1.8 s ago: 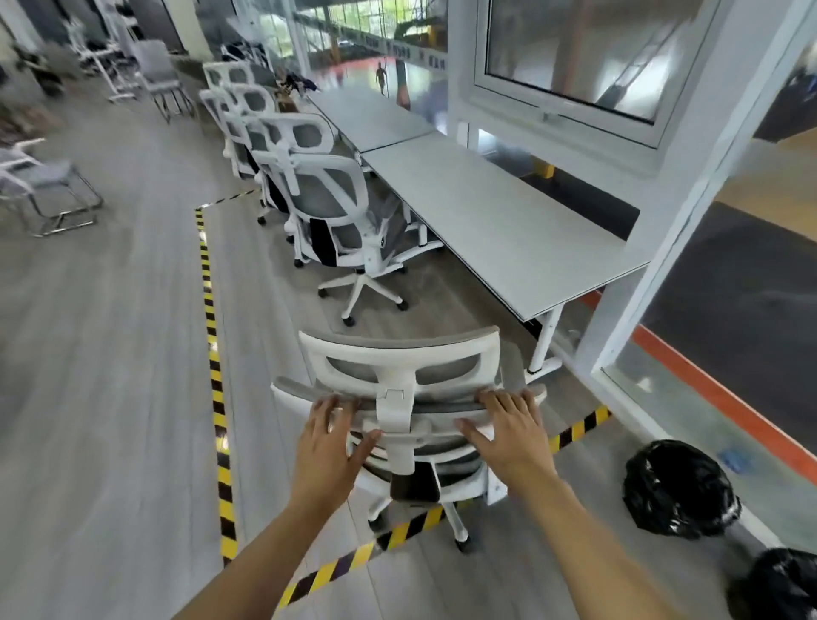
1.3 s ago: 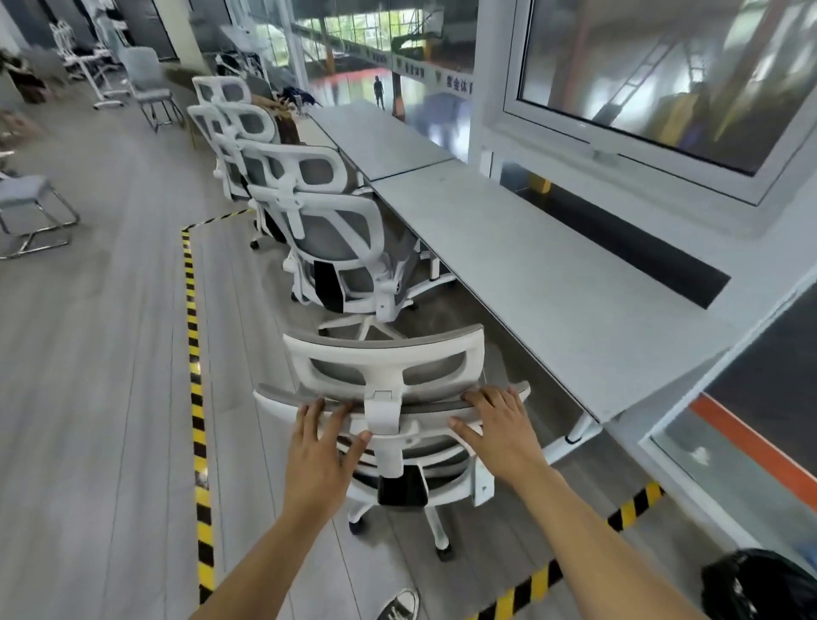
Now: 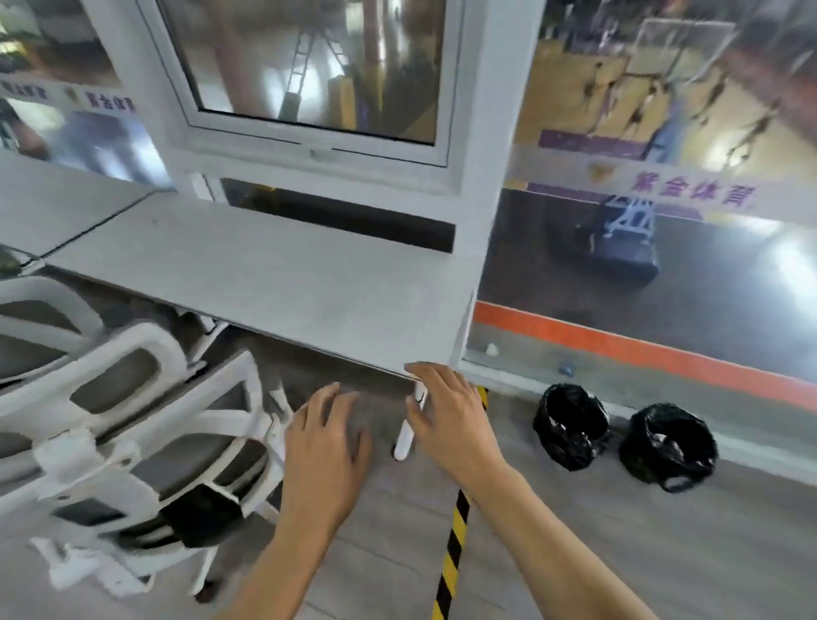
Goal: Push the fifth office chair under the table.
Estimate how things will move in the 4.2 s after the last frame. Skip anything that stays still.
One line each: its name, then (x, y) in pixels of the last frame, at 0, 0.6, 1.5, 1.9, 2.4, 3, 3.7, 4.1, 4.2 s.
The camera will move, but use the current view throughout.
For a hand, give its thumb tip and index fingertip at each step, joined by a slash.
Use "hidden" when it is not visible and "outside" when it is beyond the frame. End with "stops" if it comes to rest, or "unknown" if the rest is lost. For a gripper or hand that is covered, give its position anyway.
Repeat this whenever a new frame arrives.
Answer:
left hand: (364, 434)/(357, 401) outside unknown
right hand: (412, 397)/(408, 367) outside unknown

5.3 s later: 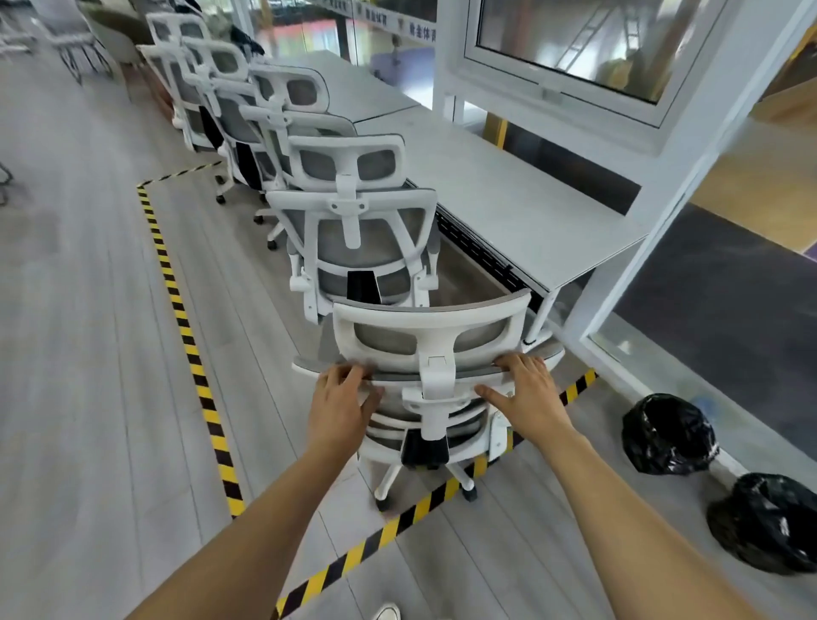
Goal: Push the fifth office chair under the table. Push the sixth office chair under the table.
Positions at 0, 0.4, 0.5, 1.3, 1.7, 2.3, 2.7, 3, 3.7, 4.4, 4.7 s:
white office chair with gray mesh: (431, 390) (419, 343) (418, 341) (342, 350) (269, 332) stops
left hand: (377, 382)/(368, 371) (368, 333)/(360, 326) (368, 330)/(358, 324) (244, 351)/(250, 326) (88, 293)/(93, 271) (23, 162)/(25, 151) (2, 117)/(5, 107) (13, 89)/(16, 82) (68, 42)/(69, 36) (136, 38)/(140, 33) (147, 45)/(153, 45)
right hand: (476, 381)/(493, 360) (459, 333)/(475, 318) (457, 331)/(473, 317) (338, 341)/(345, 326) (168, 282)/(171, 258) (72, 157)/(73, 141) (37, 114)/(37, 99) (44, 92)/(46, 79) (98, 46)/(99, 37) (169, 40)/(175, 37) (192, 42)/(198, 43)

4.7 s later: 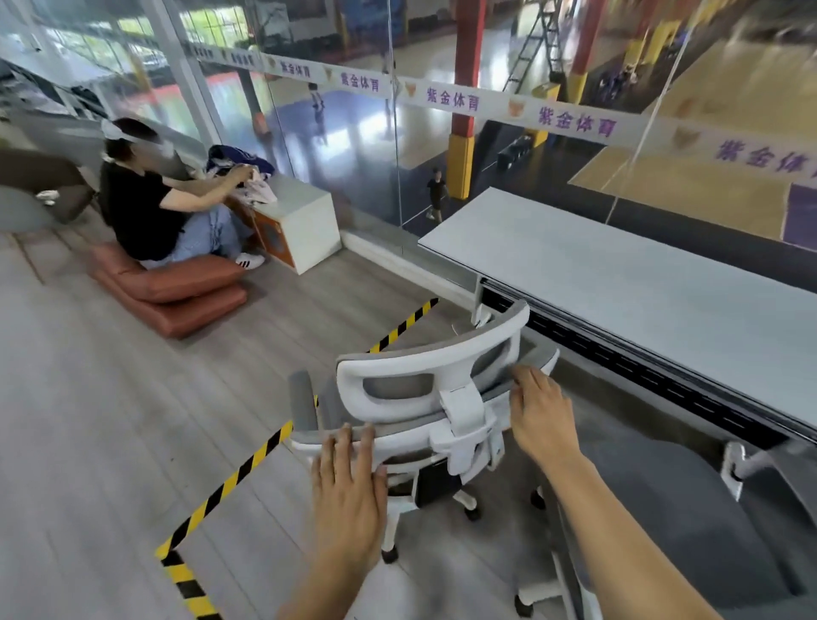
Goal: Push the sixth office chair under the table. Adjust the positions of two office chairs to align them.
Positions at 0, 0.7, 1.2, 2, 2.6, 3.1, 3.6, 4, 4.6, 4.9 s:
white office chair with gray mesh: (428, 428) (385, 418) (369, 369) (369, 323) (368, 326) (347, 301) (405, 339) stops
white office chair with gray mesh: (709, 537) (709, 537) (709, 537) (709, 537) (709, 537) (709, 537) (709, 537) (709, 537) outside (761, 606)
left hand: (380, 467)/(368, 432) (283, 380)/(281, 363) (300, 325)/(290, 299) (309, 263)/(306, 243) (306, 269)/(304, 249) (321, 286)/(334, 270) (397, 398)/(424, 380) outside outside outside
right hand: (518, 389)/(515, 373) (420, 408)/(440, 411) (376, 364)/(411, 364) (360, 303)/(392, 311) (360, 305)/(394, 314) (378, 306)/(396, 294) (461, 434)/(498, 412) outside outside outside

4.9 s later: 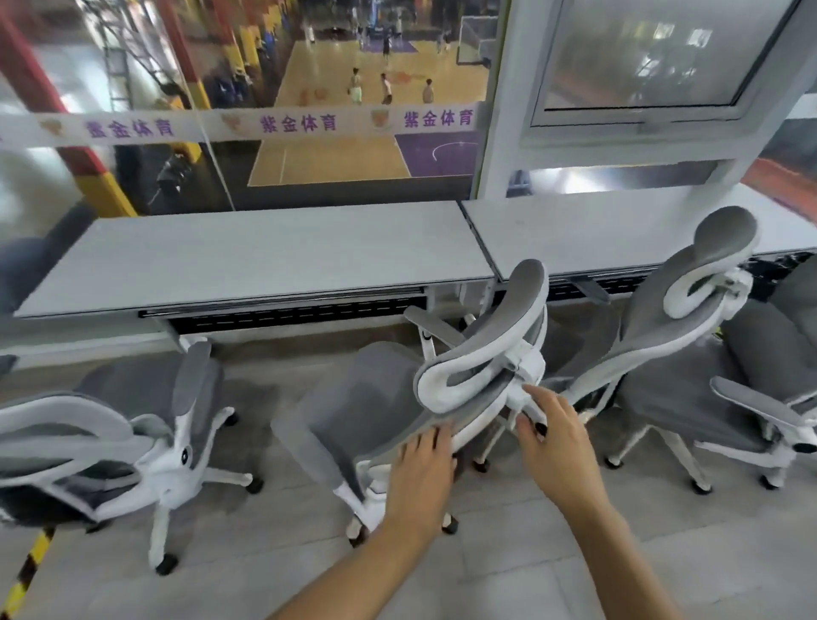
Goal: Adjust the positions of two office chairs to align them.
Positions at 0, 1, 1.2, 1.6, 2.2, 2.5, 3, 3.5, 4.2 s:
white office chair with gray mesh: (108, 447) (108, 447) (108, 447) (108, 447) outside outside outside stops
white office chair with gray mesh: (440, 403) (392, 405) (382, 408) (377, 413) (404, 408) (395, 427) (373, 414) (369, 402) (367, 399)
left hand: (459, 490)/(456, 449) (288, 433)/(283, 426) (263, 421)/(253, 416) (221, 415)/(218, 397) (4, 435)/outside outside (1, 429)/outside stops
right hand: (522, 416)/(524, 384) (419, 419)/(437, 372) (372, 433)/(409, 383) (309, 433)/(339, 409) (214, 416)/(231, 389) (194, 449)/(205, 430) (158, 417)/(171, 402) (163, 413)/(184, 398) (166, 416)/(186, 399)

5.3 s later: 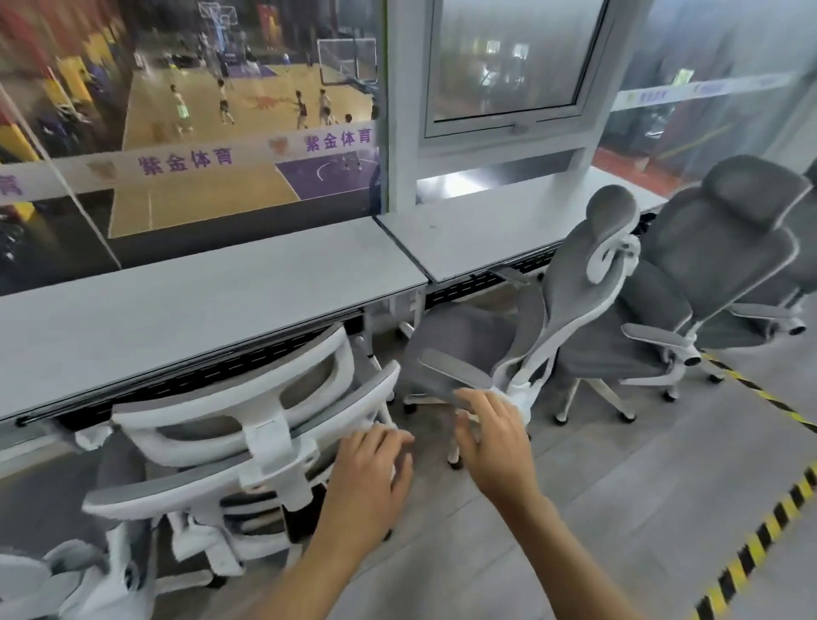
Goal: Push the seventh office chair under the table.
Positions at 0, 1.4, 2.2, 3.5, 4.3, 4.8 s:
white office chair with gray mesh: (549, 326) (607, 298) (549, 320) (616, 300) stops
white office chair with gray mesh: (683, 288) (683, 288) (683, 288) (701, 271) (670, 297) (678, 333)
left hand: (407, 454)/(412, 445) (594, 332)/(583, 323) (535, 314)/(498, 316) outside (813, 259)/(797, 249) outside
right hand: (465, 418)/(457, 397) (639, 256)/(630, 250) (606, 273)/(597, 287) outside outside (807, 234)/(792, 242)

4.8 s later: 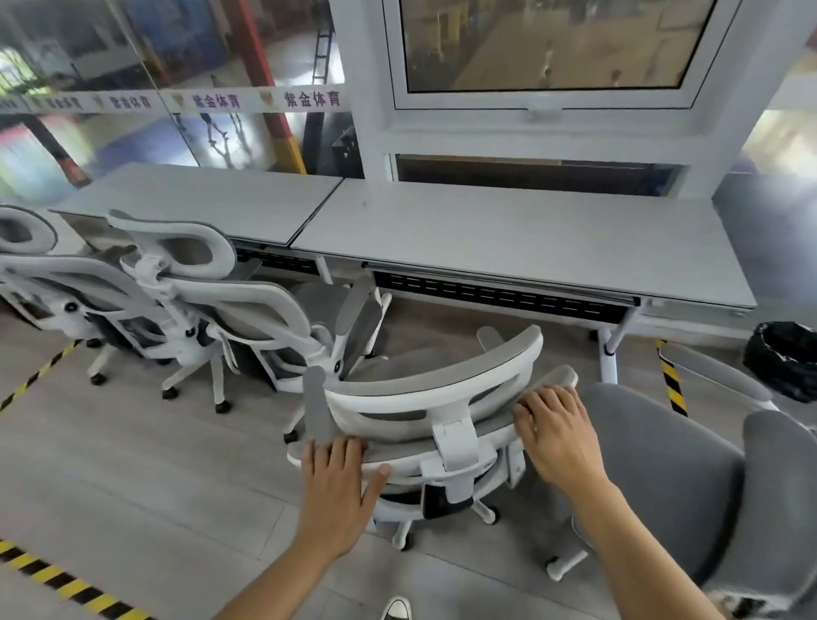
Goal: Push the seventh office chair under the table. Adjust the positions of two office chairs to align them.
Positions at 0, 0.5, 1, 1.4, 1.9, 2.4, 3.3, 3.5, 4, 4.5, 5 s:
white office chair with gray mesh: (440, 447) (465, 480) (467, 399) (449, 385) (434, 366) stops
white office chair with gray mesh: (728, 505) (728, 505) (728, 505) (728, 505) (728, 505) (728, 505) outside outside outside outside outside
left hand: (379, 463)/(366, 461) (386, 474)/(372, 460) (383, 347)/(377, 341) (375, 333)/(370, 327) (461, 426)/(451, 402) outside outside outside outside outside outside/(802, 484)
right hand: (524, 410)/(524, 414) (556, 458)/(555, 462) (511, 366)/(516, 381) (495, 347)/(503, 356) (652, 459)/(663, 424) outside outside outside outside outside outside

